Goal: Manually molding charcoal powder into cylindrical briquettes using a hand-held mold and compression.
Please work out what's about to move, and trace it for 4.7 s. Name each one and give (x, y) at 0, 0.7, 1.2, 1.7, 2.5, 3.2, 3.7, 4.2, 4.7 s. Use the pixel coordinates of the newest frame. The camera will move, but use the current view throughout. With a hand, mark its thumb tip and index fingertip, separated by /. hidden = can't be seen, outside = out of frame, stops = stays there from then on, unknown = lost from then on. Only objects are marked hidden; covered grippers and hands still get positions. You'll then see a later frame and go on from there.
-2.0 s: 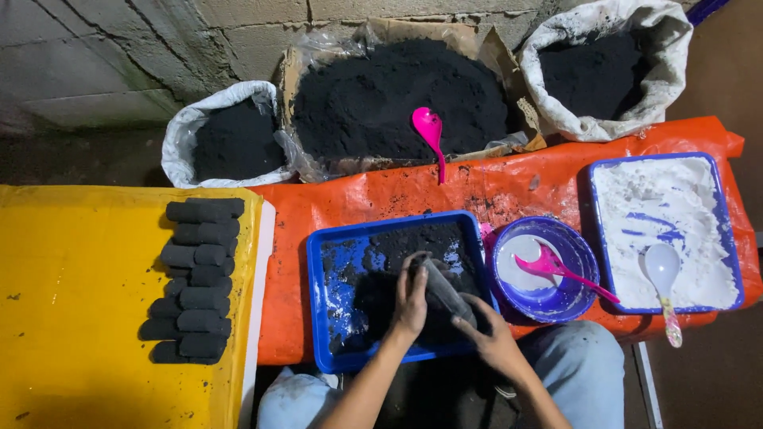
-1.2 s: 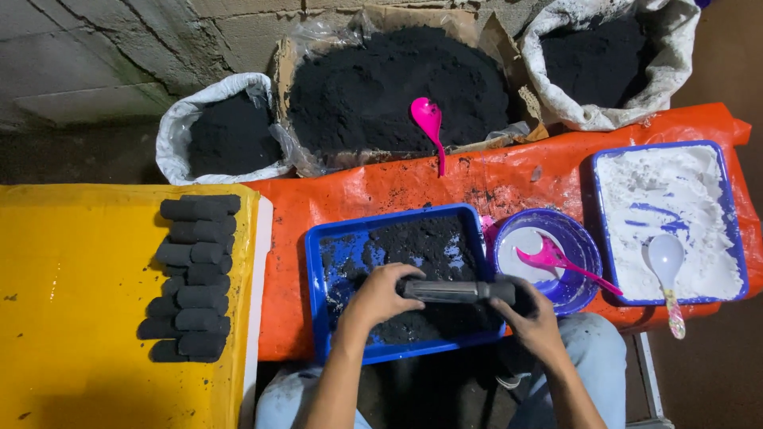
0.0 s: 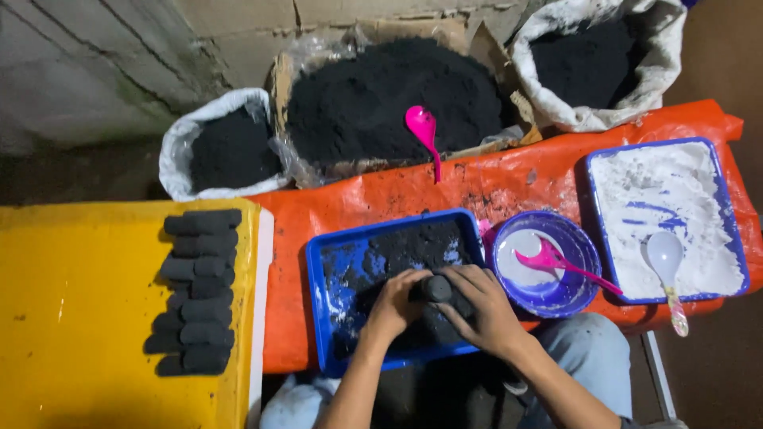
metal cylindrical mold tube: (423, 298) (423, 292) (425, 300) (395, 262) (389, 263) (410, 272) (426, 274) (378, 276) (368, 286)
dark plunger rod: (438, 290) (461, 259) (487, 250) (492, 231) (428, 194) (420, 208) stops
damp black charcoal mixture: (405, 260) (405, 260) (405, 260) (405, 260) (405, 260) (405, 260) (405, 260) (487, 268) (448, 287)
left hand: (423, 294)/(435, 277) (416, 300)/(429, 274) (422, 317)/(427, 293) (399, 274)/(402, 260) (408, 271)/(380, 234) (411, 254)/(388, 248) (411, 258)/(409, 274) (372, 259)/(368, 274) (372, 260)/(362, 264)
right hand: (438, 306)/(440, 272) (468, 259)/(479, 233) (519, 236)/(511, 232) (506, 197)/(511, 199) (407, 207)/(399, 180) (420, 302)/(425, 275) (432, 286)/(433, 273) (447, 269)/(443, 272) (386, 293)/(386, 250)

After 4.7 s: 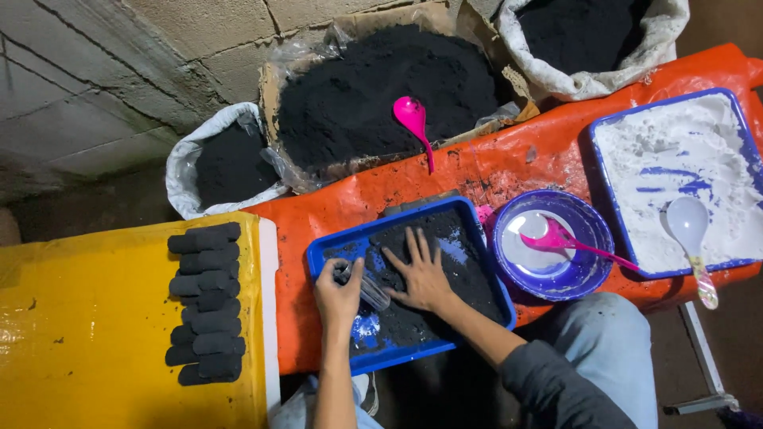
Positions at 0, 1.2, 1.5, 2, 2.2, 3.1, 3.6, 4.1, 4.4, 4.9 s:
metal cylindrical mold tube: (364, 287) (354, 306) (355, 305) (353, 267) (354, 269) (359, 282) stops
damp black charcoal mixture: (423, 286) (416, 290) (413, 292) (407, 289) (404, 284) (443, 291) (452, 284) (455, 287) (458, 285) (447, 288)
left hand: (363, 262)/(355, 266) (345, 266)/(340, 273) (349, 266)/(343, 273) (364, 264)/(350, 247) (374, 267)/(372, 253) (447, 293)/(431, 261) (464, 298)/(450, 259) (453, 312)/(451, 260) (456, 291)/(452, 293) (435, 300)/(437, 273)
right hand: (385, 291)/(382, 249) (366, 275)/(361, 242) (397, 283)/(386, 262) (407, 300)/(397, 269) (423, 287)/(415, 276) (445, 281)/(439, 274) (457, 274)/(447, 259) (460, 283)/(460, 256) (465, 271)/(462, 250) (442, 261)/(438, 238)

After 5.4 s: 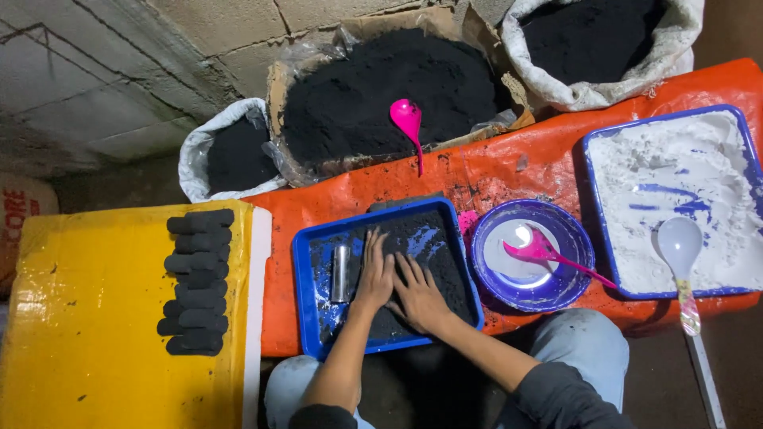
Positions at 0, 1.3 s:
left hand: (388, 255)/(386, 233) (388, 275)/(387, 290)
right hand: (390, 304)/(388, 269) (420, 270)/(417, 270)

